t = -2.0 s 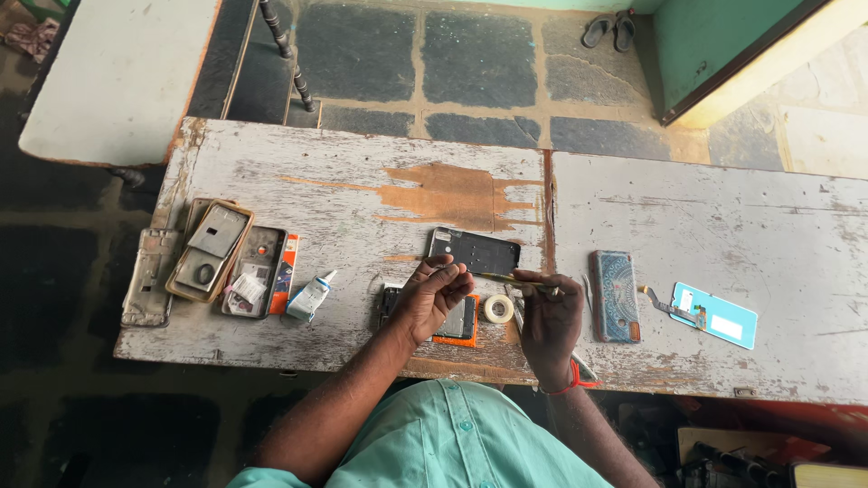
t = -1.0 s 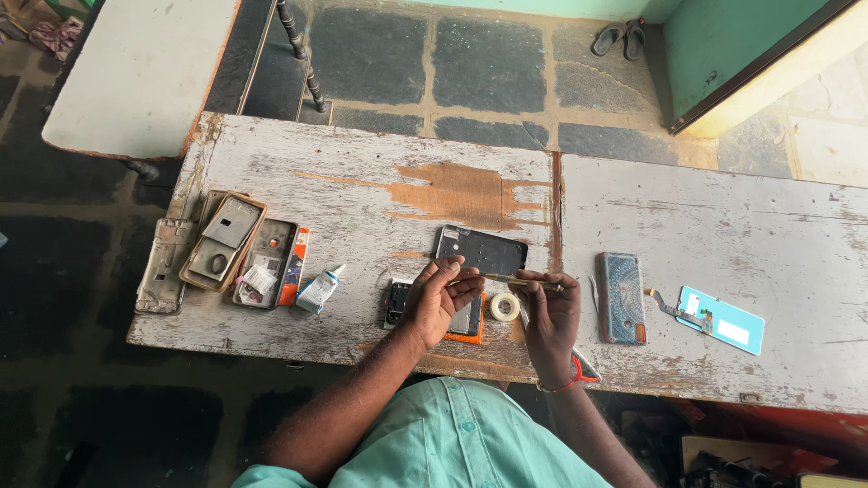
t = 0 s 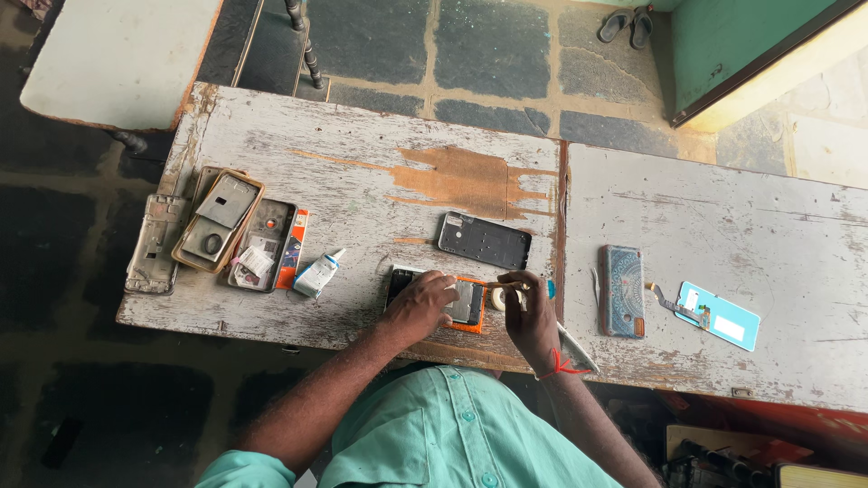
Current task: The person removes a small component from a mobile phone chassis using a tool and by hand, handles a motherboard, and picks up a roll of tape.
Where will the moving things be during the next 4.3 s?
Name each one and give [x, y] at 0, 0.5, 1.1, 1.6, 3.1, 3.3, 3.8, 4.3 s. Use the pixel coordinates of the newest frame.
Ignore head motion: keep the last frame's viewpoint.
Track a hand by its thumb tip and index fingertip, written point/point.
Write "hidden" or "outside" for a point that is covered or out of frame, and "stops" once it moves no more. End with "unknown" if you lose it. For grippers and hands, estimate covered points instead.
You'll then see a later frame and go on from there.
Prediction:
thin brass screwdriver: [499, 285] [489, 283] [483, 279] [487, 277] [523, 316] [526, 316] [532, 315] [552, 271]
left hand: [447, 322]/[455, 297] [449, 323]/[457, 296] [449, 313]/[456, 298] [447, 317]/[454, 298] [445, 321]/[454, 297] [445, 321]/[453, 297] [436, 317]/[442, 296] [418, 311]/[419, 291]
right hand: [508, 290]/[515, 275] [498, 289]/[499, 272] [482, 278]/[483, 260] [485, 275]/[489, 258] [524, 318]/[532, 309] [530, 318]/[539, 307] [537, 314]/[547, 301] [553, 273]/[563, 261]

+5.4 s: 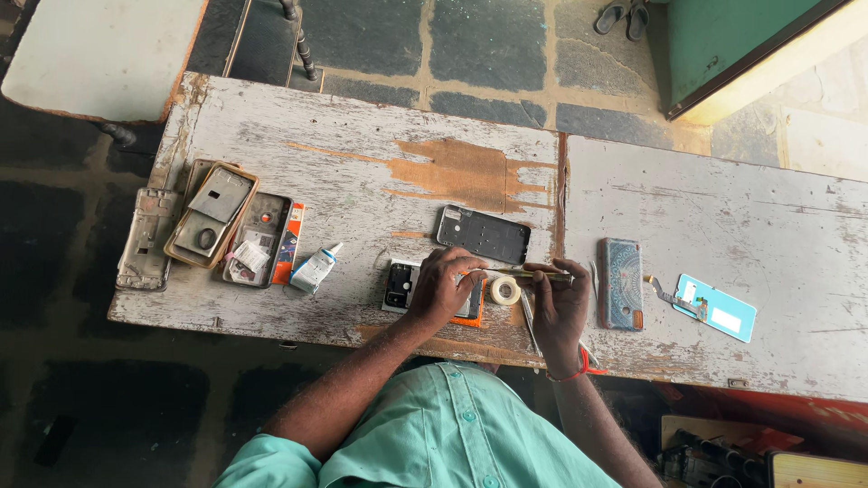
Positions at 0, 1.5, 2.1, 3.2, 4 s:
thin brass screwdriver: [529, 274] [517, 283] [501, 283] [495, 308] [481, 302]
left hand: [485, 276]/[483, 266] [478, 283]/[473, 277] [471, 295]/[466, 278] [446, 318]/[455, 308] [446, 318]/[451, 311]
right hand: [539, 276]/[554, 263] [520, 289]/[532, 271] [502, 287]/[515, 265] [488, 318]/[494, 295] [482, 318]/[477, 304]

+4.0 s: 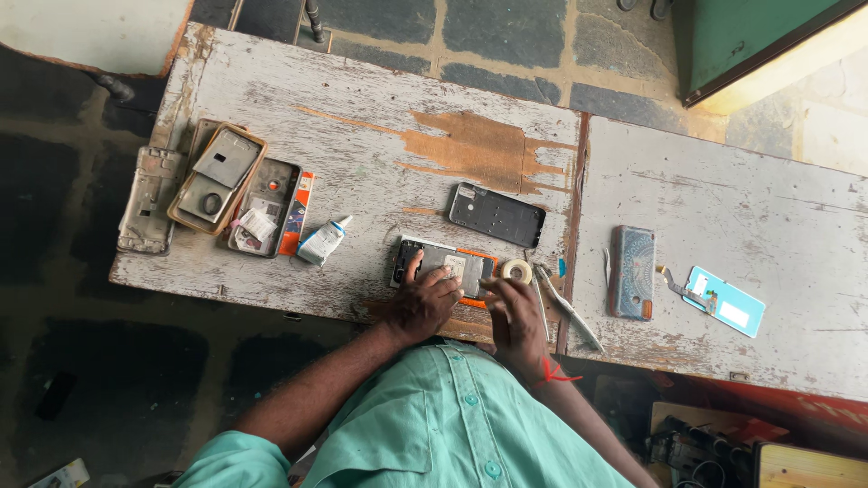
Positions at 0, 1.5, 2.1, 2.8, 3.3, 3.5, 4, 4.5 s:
thin brass screwdriver: [492, 289] [519, 228] [523, 231] [524, 250] [500, 259] [493, 261] [490, 253] [484, 254]
left hand: [452, 303]/[458, 295] [421, 295]/[438, 266] [432, 295]/[436, 251] [480, 253]/[473, 249] [476, 260]/[468, 256] [472, 265]/[465, 263] [461, 295]/[457, 265] [456, 299]/[456, 264]
right hand: [492, 305]/[488, 290] [519, 228]/[528, 217] [524, 231]/[534, 217] [530, 250]/[546, 235] [514, 266]/[520, 248] [497, 267]/[508, 244] [494, 256]/[504, 235] [486, 257]/[495, 235]

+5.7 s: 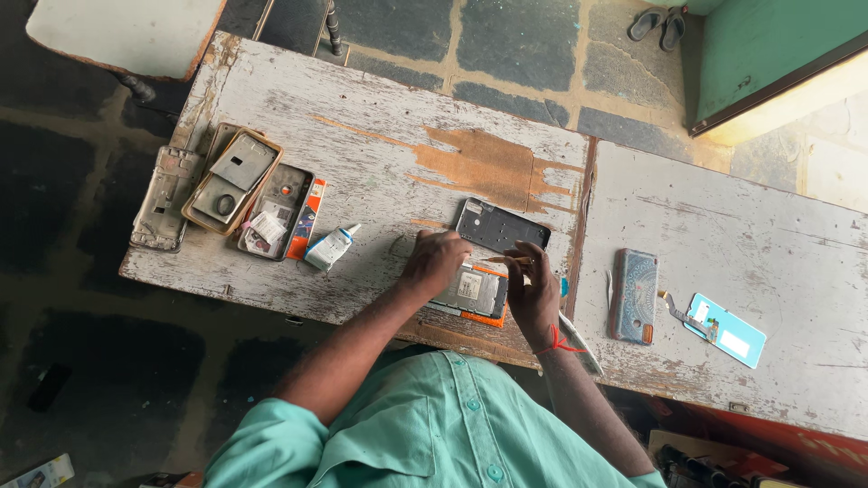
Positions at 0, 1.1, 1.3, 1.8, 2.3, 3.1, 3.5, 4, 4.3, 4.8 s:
thin brass screwdriver: [510, 260] [502, 281] [513, 284] [528, 280] [518, 273] [507, 273] [494, 259] [488, 257] [486, 258] [485, 264]
left hand: [464, 256]/[463, 260] [475, 239]/[469, 239] [484, 248]/[470, 243] [459, 265]/[454, 264] [462, 263]/[461, 256] [464, 269]/[456, 262] [468, 283]/[473, 255] [469, 288]/[475, 246] [469, 288]/[473, 245] [460, 309]/[462, 279]
right hand: [508, 261]/[519, 245] [499, 294]/[506, 266] [512, 293]/[526, 265] [521, 286]/[553, 261] [512, 279]/[543, 257] [503, 280]/[526, 254] [496, 267]/[508, 237] [488, 267]/[494, 239] [487, 268]/[491, 241] [484, 266]/[486, 241]

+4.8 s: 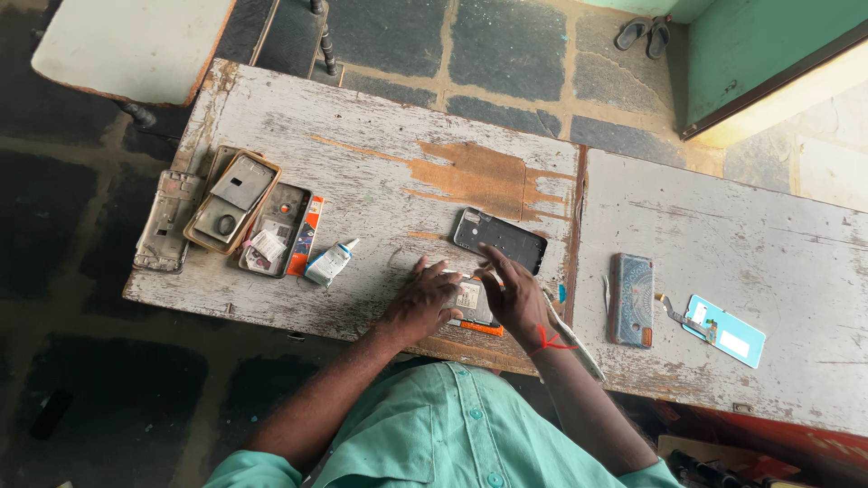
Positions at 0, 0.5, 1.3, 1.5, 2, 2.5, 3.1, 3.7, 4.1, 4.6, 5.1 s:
thin brass screwdriver: [480, 272] [472, 278] [476, 271] [475, 271] [478, 273] [484, 273] [471, 275] [533, 311] [555, 343] [570, 304] [529, 287]
left hand: [458, 318]/[459, 289] [455, 324]/[464, 291] [454, 315]/[459, 288] [453, 313]/[461, 289] [455, 321]/[463, 288] [453, 317]/[462, 288] [453, 320]/[462, 288] [470, 255]/[473, 250] [494, 234]/[490, 239] [495, 262]/[486, 260] [470, 275]/[463, 275]
right hand: [479, 275]/[480, 250] [478, 275]/[475, 257] [477, 271]/[481, 253] [477, 273]/[480, 256] [478, 276]/[479, 264] [484, 272]/[487, 253] [471, 276]/[473, 260] [528, 322]/[551, 304] [548, 348]/[576, 331] [564, 309]/[593, 298] [528, 296]/[551, 281]

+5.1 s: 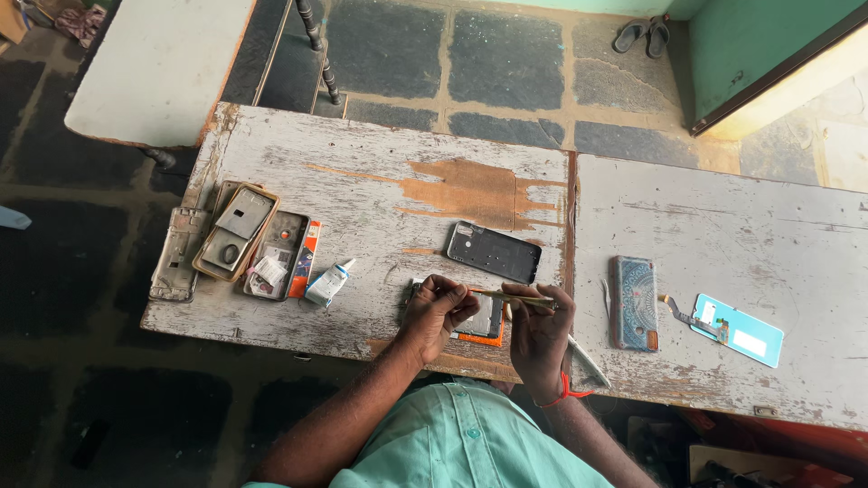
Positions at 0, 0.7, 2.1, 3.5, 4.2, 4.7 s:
thin brass screwdriver: [515, 297] [514, 293] [473, 309] [456, 290] [460, 289] [453, 289]
opened phone chassis with orange base: [456, 312] [456, 312] [454, 288] [458, 273] stops
left hand: [461, 288]/[455, 289] [438, 272]/[455, 279] [450, 311]/[449, 305] [451, 293]/[454, 283] stops
right hand: [515, 306]/[536, 290] [513, 297]/[531, 285] [477, 320]/[485, 298] [458, 296]/[449, 281] [460, 295]/[458, 281] [463, 303]/[454, 289]

